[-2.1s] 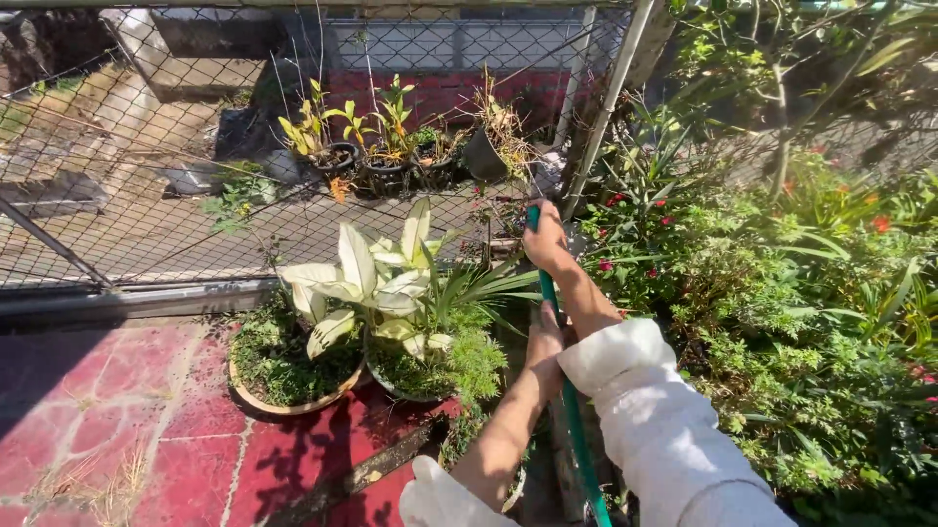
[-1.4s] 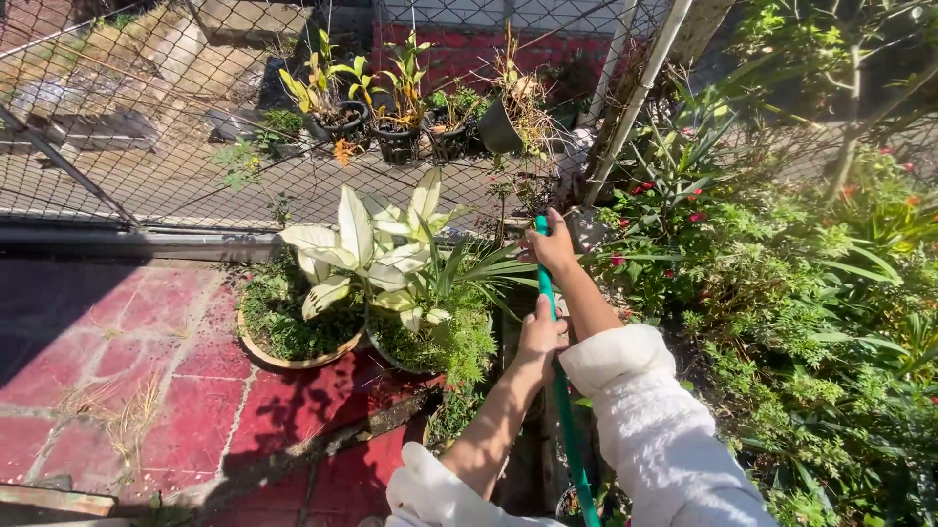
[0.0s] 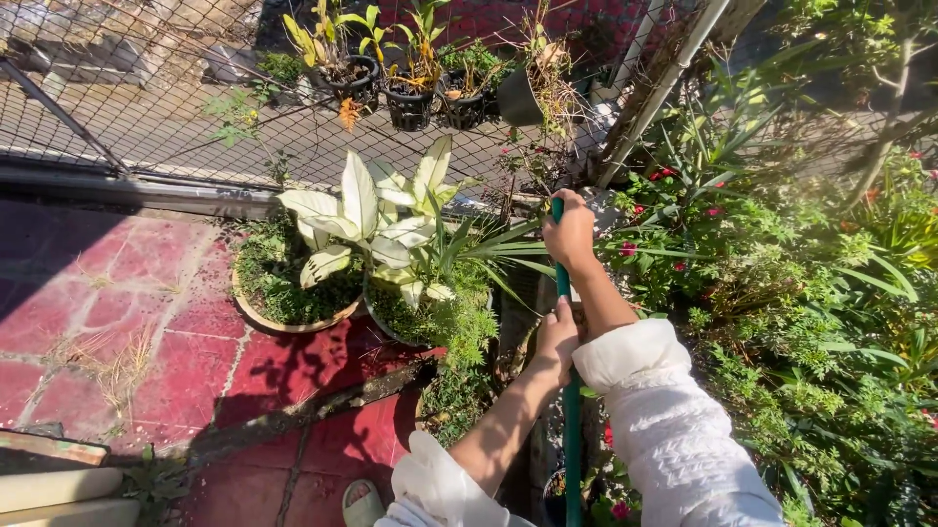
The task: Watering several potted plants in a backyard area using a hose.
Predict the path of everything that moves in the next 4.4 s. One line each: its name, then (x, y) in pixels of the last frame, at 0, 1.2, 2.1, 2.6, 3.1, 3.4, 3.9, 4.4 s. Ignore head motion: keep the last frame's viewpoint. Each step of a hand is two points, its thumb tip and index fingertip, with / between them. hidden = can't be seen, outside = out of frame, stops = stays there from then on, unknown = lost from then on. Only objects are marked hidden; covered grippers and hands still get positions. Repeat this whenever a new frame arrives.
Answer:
green garden hose: (566, 300) (561, 300) (495, 371) (464, 349) (680, 383) (710, 486) (701, 510) (691, 526)
left hand: (563, 297)/(576, 325) (556, 290)/(571, 312) (459, 300)/(479, 315) (439, 295)/(457, 307) (616, 385)/(633, 406) (677, 488)/outside (686, 522)/outside outside
right hand: (549, 218)/(556, 197) (546, 211)/(555, 190) (512, 330)/(500, 342) (480, 361)/(479, 396) (693, 363)/(667, 394) (769, 407)/(736, 434) (774, 428)/(740, 453) (770, 451)/(738, 473)

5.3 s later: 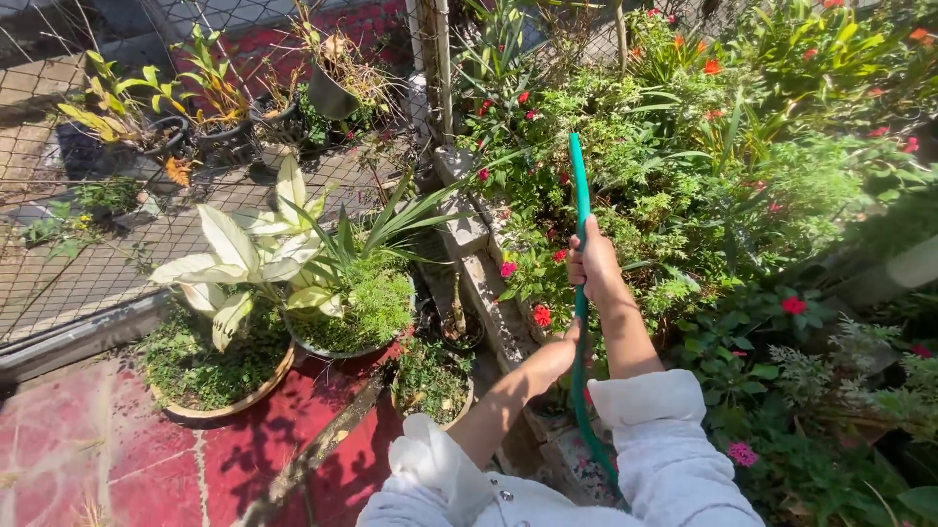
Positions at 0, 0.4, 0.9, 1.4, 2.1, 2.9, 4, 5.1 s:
green garden hose: (580, 307) (603, 281) (593, 243) (581, 230) (597, 225) (641, 240) (664, 239) (637, 208)
left hand: (579, 320)/(589, 351) (601, 295)/(609, 328) (593, 253)/(607, 280) (584, 245)/(600, 266) (597, 241)/(610, 264) (638, 254)/(646, 274) (660, 257)/(668, 267) (634, 249)/(646, 242)
right hand: (593, 216)/(579, 248) (607, 185)/(596, 219) (582, 146)/(578, 180) (575, 147)/(570, 181) (599, 138)/(591, 172) (667, 147)/(650, 177) (696, 152)/(678, 173) (641, 201)/(634, 186)

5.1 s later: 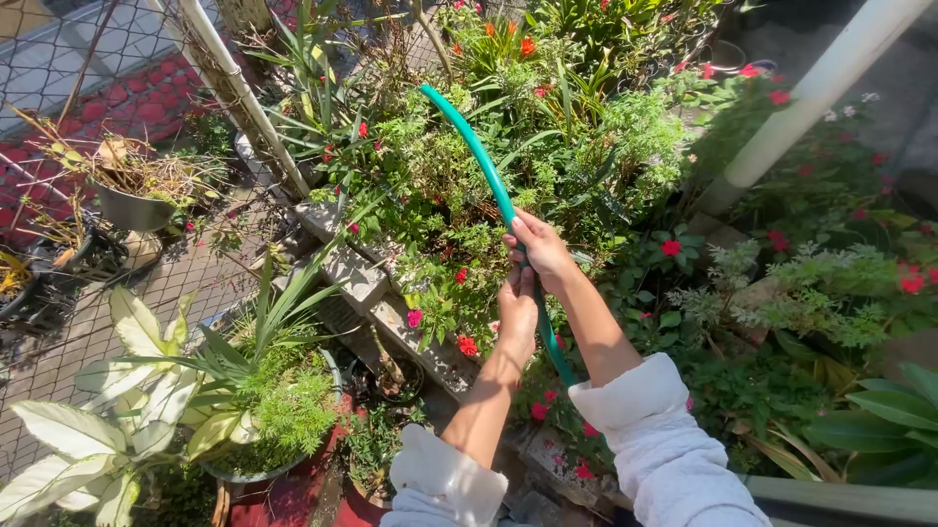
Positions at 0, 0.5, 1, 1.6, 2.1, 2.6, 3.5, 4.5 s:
green garden hose: (513, 227) (608, 236) (679, 330) (728, 444) (794, 481) (789, 513) (669, 431) outside
left hand: (526, 268)/(534, 255) (605, 283)/(615, 288) (682, 344)/(688, 339) (732, 456)/(737, 441) (809, 503)/(809, 474) (772, 519)/outside outside outside
right hand: (513, 220)/(503, 206) (612, 230)/(600, 221) (686, 277)/(663, 269) (729, 375)/(706, 366) (759, 391)/(741, 383) (775, 376)/(773, 357) (700, 476)/(700, 448) outside

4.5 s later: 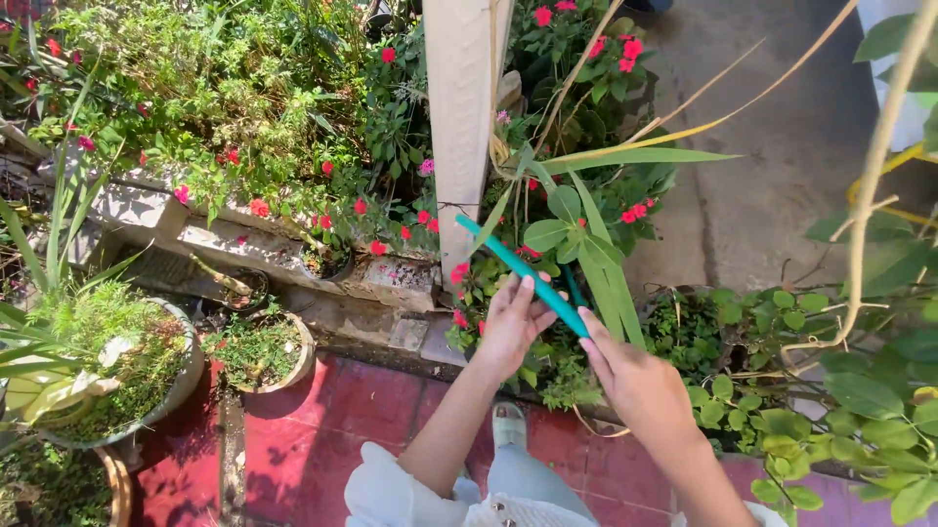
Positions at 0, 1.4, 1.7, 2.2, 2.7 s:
green garden hose: (536, 283) (669, 199) (655, 190) (637, 180) (631, 183)
left hand: (524, 277)/(537, 274) (664, 218)/(647, 187) (646, 162)/(654, 160) (625, 164)/(634, 164) (618, 167)/(628, 167)
right hand: (583, 349)/(580, 308) (683, 274)/(695, 243) (670, 218)/(680, 191) (653, 201)/(656, 180) (642, 205)/(648, 184)

